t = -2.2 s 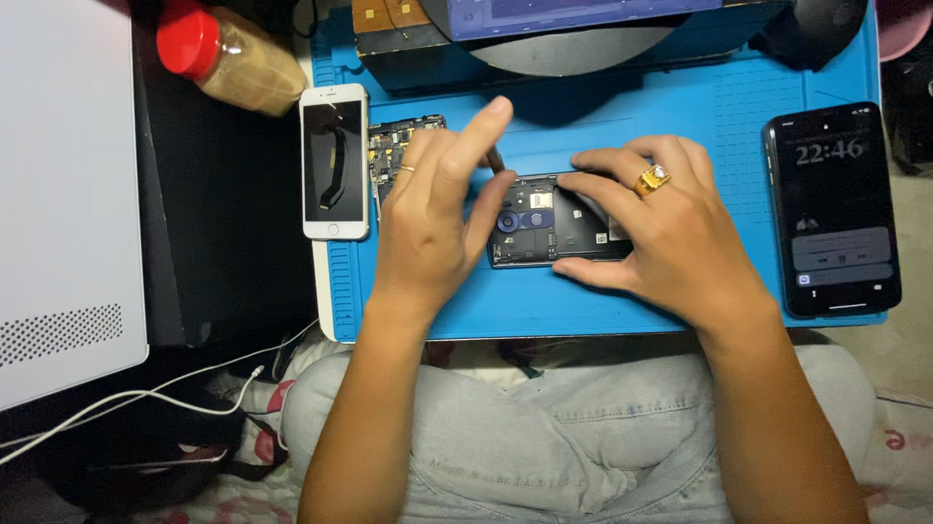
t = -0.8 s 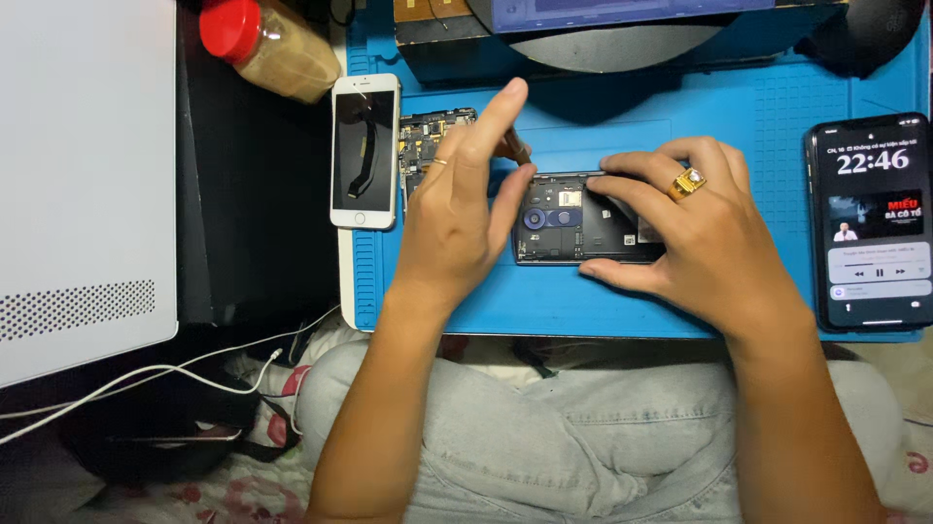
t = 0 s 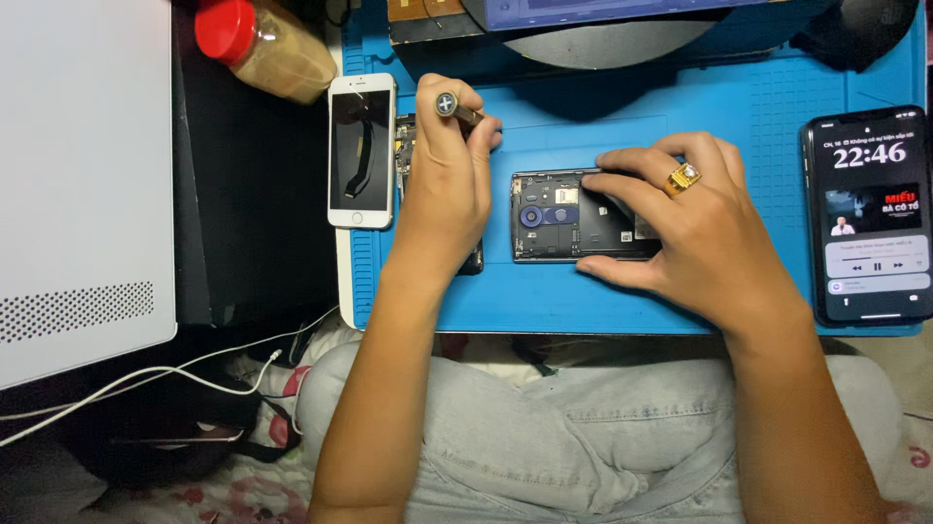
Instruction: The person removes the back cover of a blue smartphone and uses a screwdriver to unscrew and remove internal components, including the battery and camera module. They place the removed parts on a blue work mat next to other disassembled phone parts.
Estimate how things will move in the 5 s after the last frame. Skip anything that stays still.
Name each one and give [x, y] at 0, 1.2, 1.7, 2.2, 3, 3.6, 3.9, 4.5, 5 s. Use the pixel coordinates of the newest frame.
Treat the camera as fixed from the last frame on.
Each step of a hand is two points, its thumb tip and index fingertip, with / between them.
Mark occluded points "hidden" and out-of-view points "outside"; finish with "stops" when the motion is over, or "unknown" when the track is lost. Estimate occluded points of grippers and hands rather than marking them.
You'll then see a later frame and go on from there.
gold precision screwdriver: [464, 112] [548, 144] [572, 165] hidden hidden hidden hidden hidden [454, 113]
left hand: [484, 129]/[477, 112] [562, 183]/[541, 108] [572, 189]/[580, 132] [580, 191]/[593, 137] [584, 181]/[604, 136] [567, 184]/[599, 133] [567, 185]/[600, 133] [578, 185]/[586, 126] [478, 140]/[460, 103]

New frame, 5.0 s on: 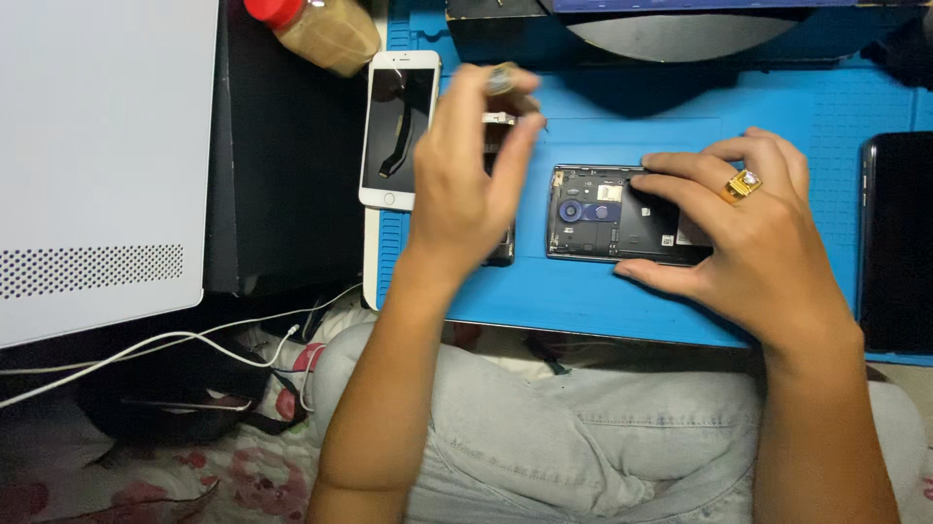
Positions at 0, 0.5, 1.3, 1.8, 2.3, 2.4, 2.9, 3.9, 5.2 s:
gold precision screwdriver: [513, 93] [508, 90] [552, 128] [570, 169] [615, 184] [622, 189] hidden hidden [547, 126]
left hand: [535, 125]/[522, 83] [529, 117]/[525, 93] [562, 166]/[546, 95] [585, 206]/[570, 134] [617, 220]/[614, 157] [621, 221]/[624, 164] [631, 222]/[670, 199] [635, 217]/[668, 177] [570, 160]/[555, 96]
right hand: [620, 273]/[643, 183] [620, 275]/[643, 186] [620, 276]/[650, 178] [724, 161]/[811, 114] [645, 217]/[659, 177] [645, 215]/[661, 175] [646, 217]/[655, 184] [647, 213]/[671, 185] [644, 221]/[657, 179]

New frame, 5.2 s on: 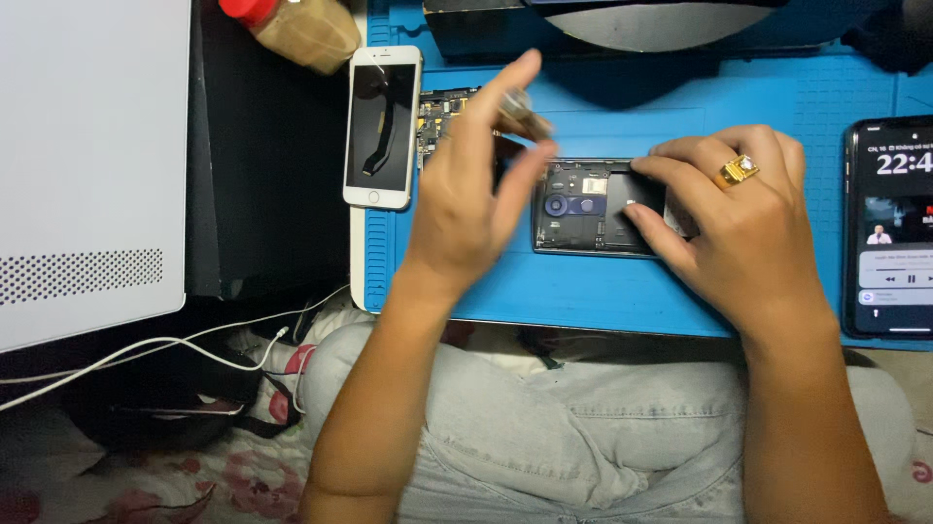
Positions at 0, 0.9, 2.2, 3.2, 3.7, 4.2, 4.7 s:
gold precision screwdriver: [526, 119] [457, 102] [547, 161] [570, 165] stops
left hand: [551, 154]/[533, 88] [493, 106]/[476, 98] [565, 188]/[538, 136] [573, 187]/[573, 134] [578, 193]/[595, 152] [579, 186]/[585, 140] [574, 182]/[585, 131]

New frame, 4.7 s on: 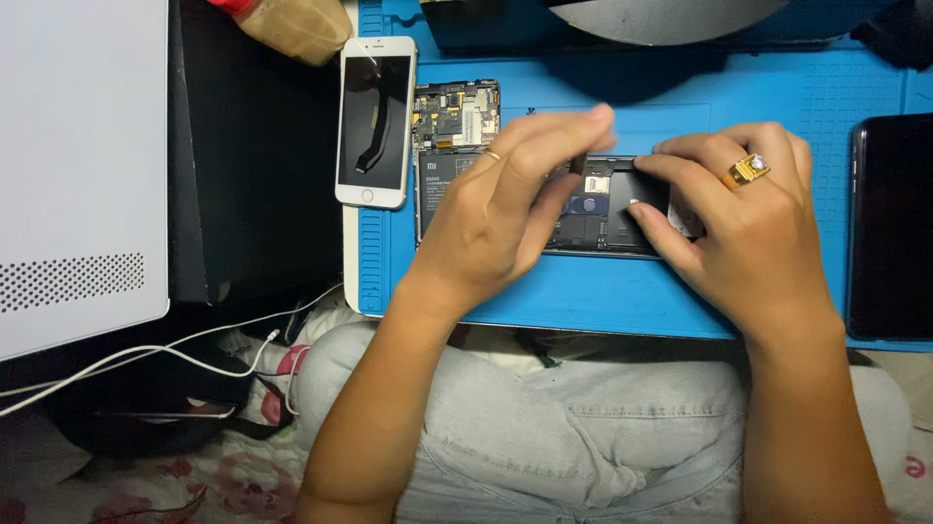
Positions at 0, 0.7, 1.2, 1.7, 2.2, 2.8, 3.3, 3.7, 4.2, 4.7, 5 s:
gold precision screwdriver: [579, 163] [579, 158] [579, 155] [498, 103] [486, 89] [480, 81] [456, 97] [525, 190] [518, 190] [525, 194] [538, 210]
left hand: [580, 181]/[595, 130] [586, 185]/[612, 132] [586, 181]/[596, 121] [523, 113]/[517, 107] [515, 100]/[503, 88] [507, 94]/[500, 83] [496, 118]/[491, 108] [544, 219]/[515, 159] [537, 220]/[509, 160] [541, 224]/[524, 165] [542, 235]/[550, 186]

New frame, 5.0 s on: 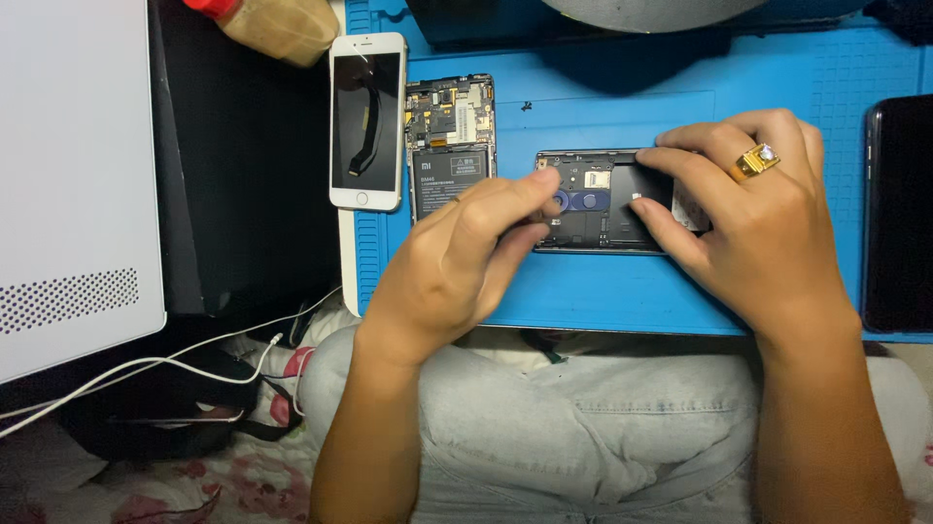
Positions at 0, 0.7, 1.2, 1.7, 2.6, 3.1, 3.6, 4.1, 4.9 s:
gold precision screwdriver: [536, 214] hidden hidden hidden hidden [468, 108] [494, 43] [448, 82] [494, 165]
left hand: [542, 238]/[547, 191] [550, 236]/[560, 210] [551, 238]/[568, 202] [544, 236]/[566, 203] [552, 243]/[561, 185] [503, 130]/[492, 109] [520, 71]/[516, 54] [485, 108]/[476, 89] [531, 190]/[468, 105]

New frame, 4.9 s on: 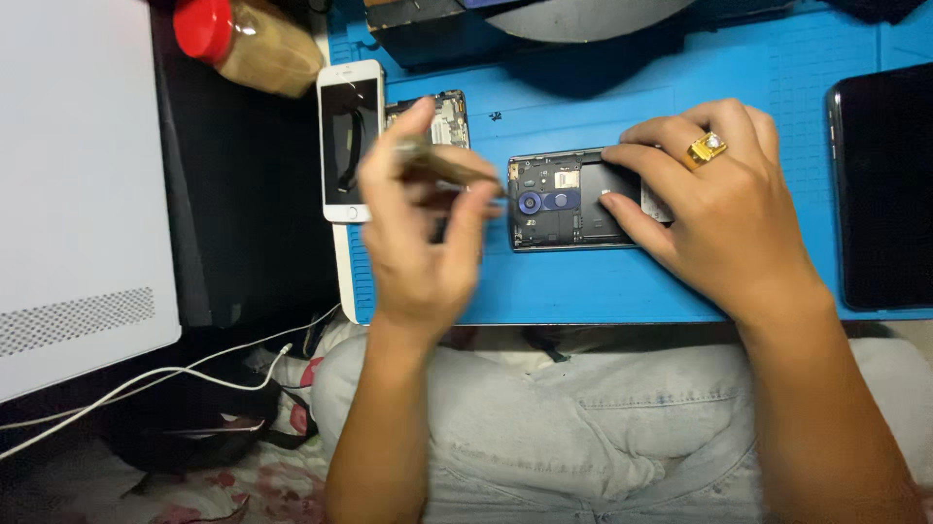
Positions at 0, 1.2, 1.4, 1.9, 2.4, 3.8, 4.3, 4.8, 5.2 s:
gold precision screwdriver: [449, 170] hidden hidden hidden hidden [552, 207] [444, 103] [417, 102] [351, 153]
left hand: [488, 191]/[418, 119] [577, 241]/[593, 207] [593, 239]/[595, 212] [589, 239]/[593, 210] [598, 245]/[596, 212] [573, 233]/[553, 163] [475, 111]/[460, 107] [449, 101]/[435, 100] [392, 138]/[370, 149]
right hand: [605, 201]/[614, 160] [610, 194]/[611, 157] [610, 194]/[611, 157] [612, 190]/[610, 157] [610, 195]/[610, 158] [607, 196]/[611, 157] [609, 198]/[615, 156] [604, 214]/[615, 156] [596, 269]/[596, 155]

